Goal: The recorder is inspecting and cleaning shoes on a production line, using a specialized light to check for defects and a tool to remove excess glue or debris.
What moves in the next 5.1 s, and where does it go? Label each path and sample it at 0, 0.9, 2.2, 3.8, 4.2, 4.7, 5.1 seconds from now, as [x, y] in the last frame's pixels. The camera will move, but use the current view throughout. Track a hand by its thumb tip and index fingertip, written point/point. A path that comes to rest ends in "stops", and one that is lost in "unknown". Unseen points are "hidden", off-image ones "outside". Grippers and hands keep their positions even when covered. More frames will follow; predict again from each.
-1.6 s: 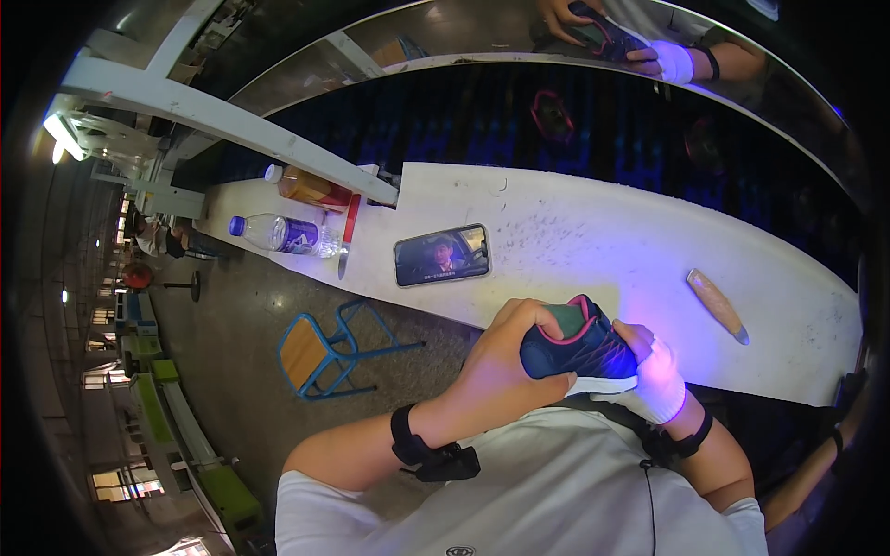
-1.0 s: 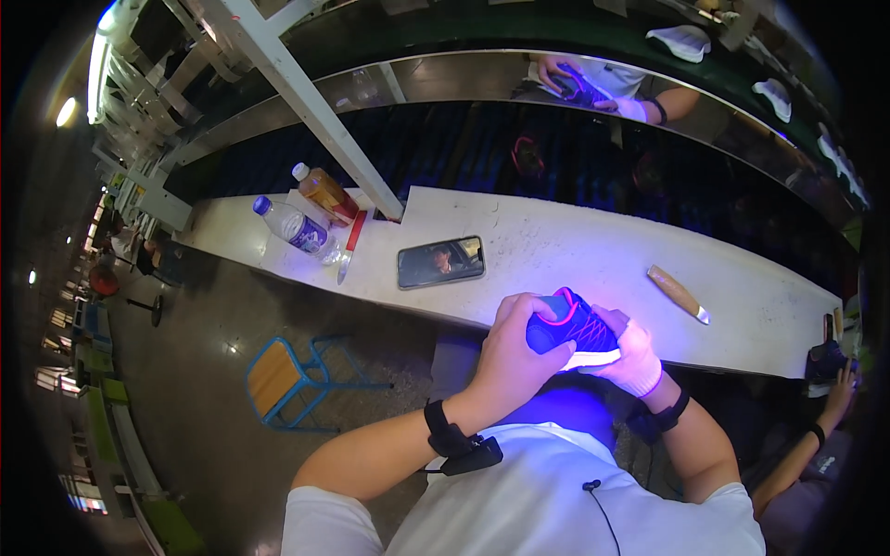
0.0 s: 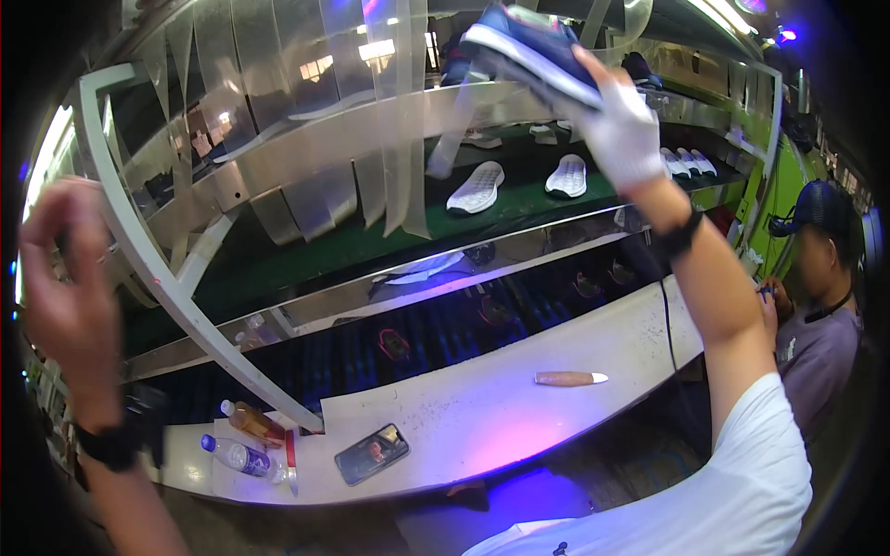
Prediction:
navy shoe upper with pink laces: [395, 347] [375, 344] [489, 426] [463, 473] [454, 491] [436, 504] [443, 502]
white shoe sole: [476, 188] hidden [570, 418] [480, 500] [470, 525] [454, 526] [468, 517]
left hand: [133, 226]/[117, 209] [393, 341]/[382, 344] [506, 433]/[484, 413] [459, 488]/[452, 482] [487, 527]/[455, 506] [454, 531]/[406, 494] [462, 525]/[417, 491]
right hand: [572, 111]/[577, 66] [462, 217]/[468, 213] [595, 409]/[591, 400] [490, 506]/[498, 479] [487, 503]/[489, 486] [472, 502]/[471, 487] [472, 507]/[475, 496]

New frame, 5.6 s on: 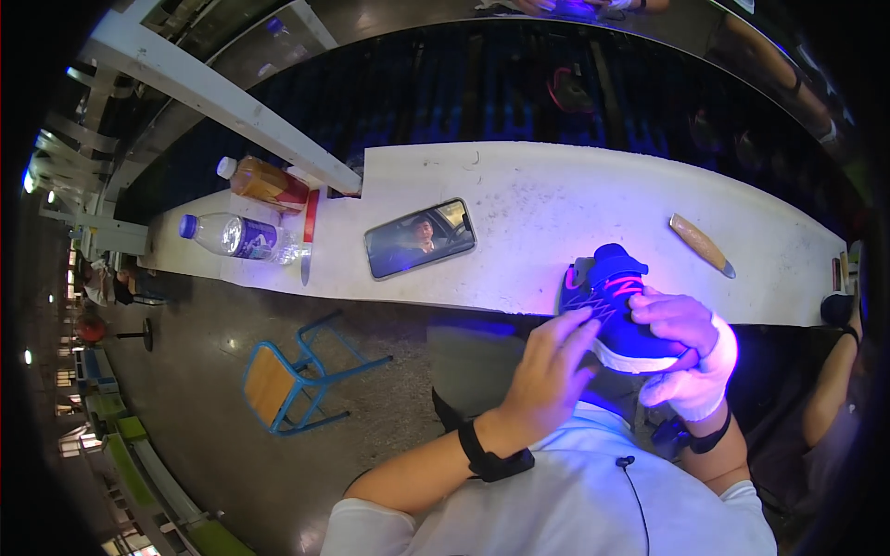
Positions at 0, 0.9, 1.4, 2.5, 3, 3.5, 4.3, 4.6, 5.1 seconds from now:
navy shoe upper with pink laces: [616, 303] [639, 307] [644, 297] [595, 230] [693, 293] [593, 330] hidden hidden hidden
white shoe sole: [634, 363] [654, 360] [640, 325] [612, 290] [711, 277] [598, 380] hidden hidden hidden
navy shoe upper with pink laces: [570, 90] [570, 90] [570, 90] [570, 90] [570, 90] [570, 90] [570, 90] [570, 90] [481, 95]
left hand: [588, 368]/[592, 322] [641, 366]/[627, 341] [606, 335]/[621, 283] [620, 270]/[563, 219] [665, 351]/[658, 277] [591, 434]/[601, 320] [562, 320]/[519, 249] [492, 249]/[455, 200] [497, 92]/[466, 100]
right hand: [626, 412]/[653, 327] [666, 373]/[692, 333] [667, 339]/[673, 300] [612, 182]/[599, 176] [743, 289]/[700, 246] [577, 386]/[617, 275] unknown

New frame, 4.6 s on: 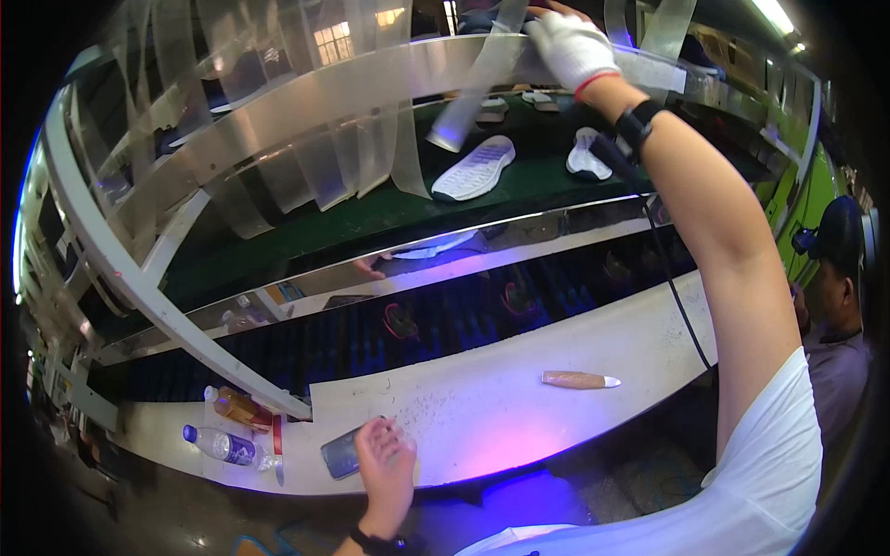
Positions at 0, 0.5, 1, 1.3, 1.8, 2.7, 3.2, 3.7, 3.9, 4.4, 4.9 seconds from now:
navy shoe upper with pink laces: [400, 322] [389, 322] [474, 421] [497, 403] [478, 439] [487, 465] [497, 456] [472, 470] [467, 471] [443, 483] [444, 483]
white shoe sole: [474, 168] [472, 174] [467, 238] [569, 412] [569, 423] [512, 497] [507, 496] [474, 514] [471, 514] [451, 518] [458, 515]
left hand: [412, 444]/[379, 416] [401, 315]/[380, 325] [439, 417]/[448, 416] [492, 415]/[480, 403] [506, 443]/[480, 421] [505, 520]/[474, 512] [479, 509]/[469, 489] [488, 545]/[454, 498] [484, 547]/[449, 511] [444, 541]/[409, 494] [452, 543]/[407, 490]
right hand: [528, 32]/[528, 18] [461, 206]/[476, 199] [473, 314]/[465, 290] [569, 422]/[564, 405] [595, 434]/[596, 412] [515, 515]/[536, 485] [495, 526]/[517, 493] [484, 514]/[485, 493] [485, 515]/[488, 496] [468, 500]/[473, 492] [468, 504]/[471, 494]

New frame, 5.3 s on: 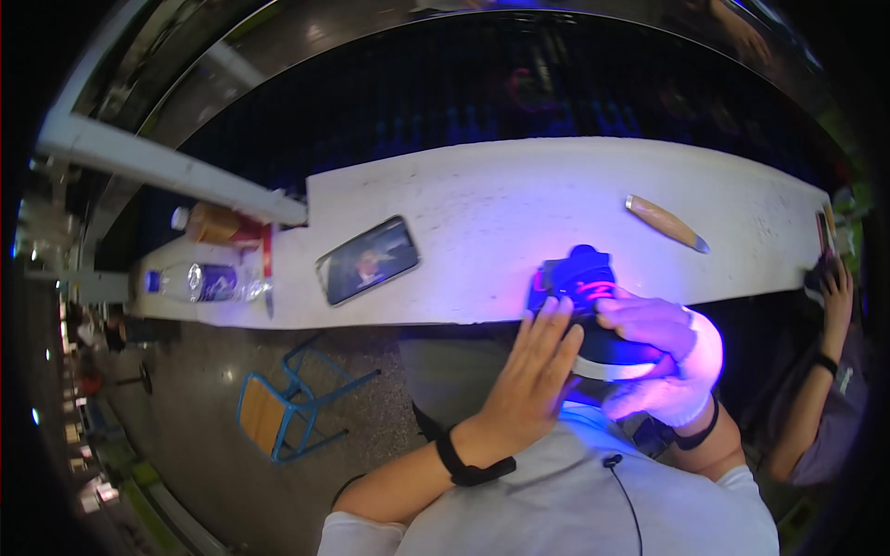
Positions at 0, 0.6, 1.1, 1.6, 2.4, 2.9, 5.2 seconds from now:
navy shoe upper with pink laces: [591, 306] [573, 314] [586, 310] [594, 287] [548, 286] [520, 243] hidden
white shoe sole: [612, 370] [602, 380] [618, 379] [626, 322] [598, 275] [563, 293] hidden
left hand: [561, 380]/[572, 333] [604, 390]/[575, 365] [611, 386]/[587, 358] [587, 334]/[595, 309] [564, 344]/[530, 261] [553, 282]/[493, 235] [496, 332]/[467, 286]
right hand: [595, 422]/[618, 334] [578, 422]/[601, 337] [616, 395]/[641, 347] [632, 337]/[641, 293] [599, 265]/[578, 242] [528, 187]/[514, 192] unknown

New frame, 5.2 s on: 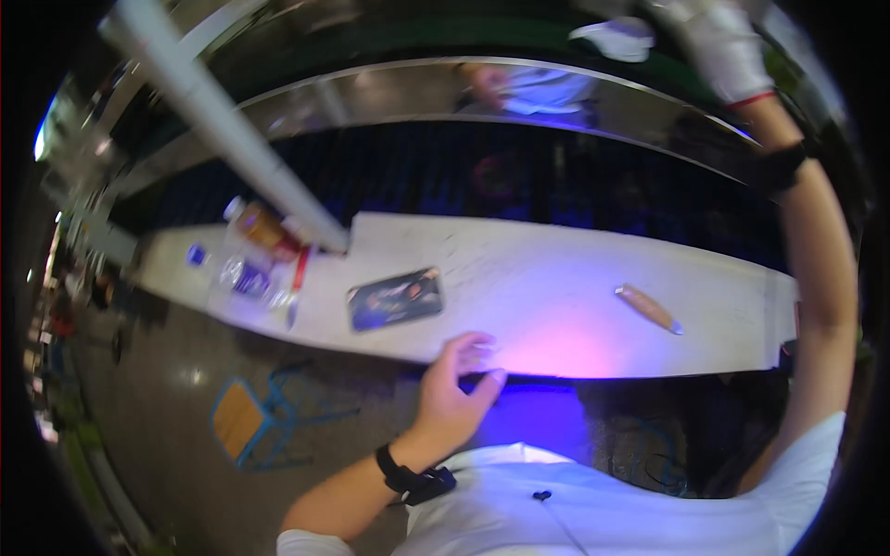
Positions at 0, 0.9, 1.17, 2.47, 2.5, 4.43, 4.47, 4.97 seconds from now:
navy shoe upper with pink laces: [494, 177] [523, 284] [499, 327] [544, 368] [544, 369] [458, 384] [458, 383] [574, 367]
white shoe sole: [613, 39] [641, 46] [634, 257] [557, 417] [556, 418] [468, 422] [469, 421] [595, 412]
left hand: [500, 378]/[482, 336] [499, 264]/[517, 271] [497, 314]/[494, 287] [544, 433]/[512, 414] [543, 435]/[510, 417] [464, 424]/[427, 364] [464, 427]/[429, 364] [553, 427]/[568, 380]
right hand: [668, 13]/outside [614, 69]/[622, 65] [660, 346]/[661, 325] [556, 436]/[587, 411] [557, 439]/[587, 414] [484, 409]/[482, 394] [485, 409]/[485, 396] [577, 457]/[606, 386]

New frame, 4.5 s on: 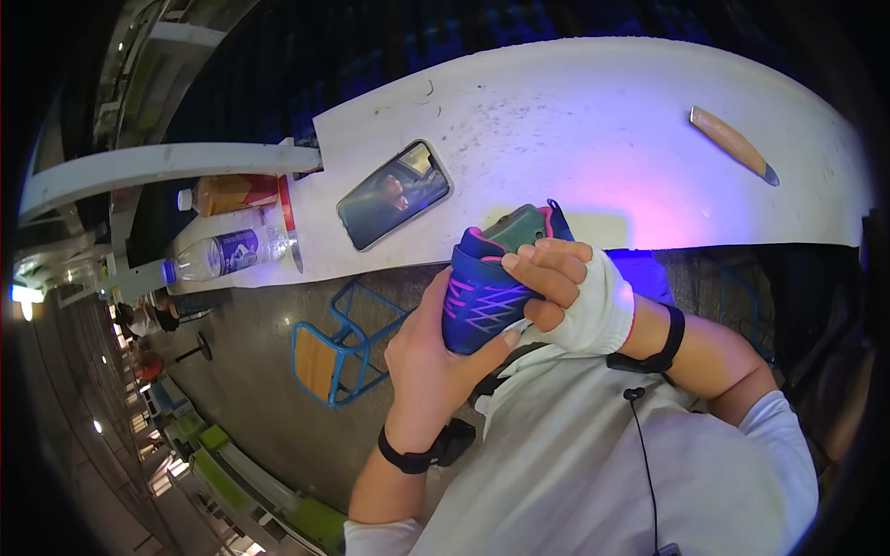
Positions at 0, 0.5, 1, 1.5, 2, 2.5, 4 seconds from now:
navy shoe upper with pink laces: [495, 282] [644, 250] [629, 261] [635, 250] [673, 220] [606, 251] [668, 328]
white shoe sole: [519, 328] [679, 322] [655, 342] [668, 340] [700, 265] [677, 237] [700, 358]
left hand: [513, 341]/[451, 267] [626, 329]/[640, 272] [656, 339]/[619, 317] [661, 347]/[632, 315] [664, 282]/[671, 245] [636, 304]/[637, 168] [628, 323]/[653, 270]
right hand: [537, 307]/[532, 295] [655, 395]/[697, 295] [633, 396]/[671, 304] [656, 376]/[693, 323] [708, 295]/[719, 232] [742, 270]/[672, 151] [674, 401]/[696, 278]

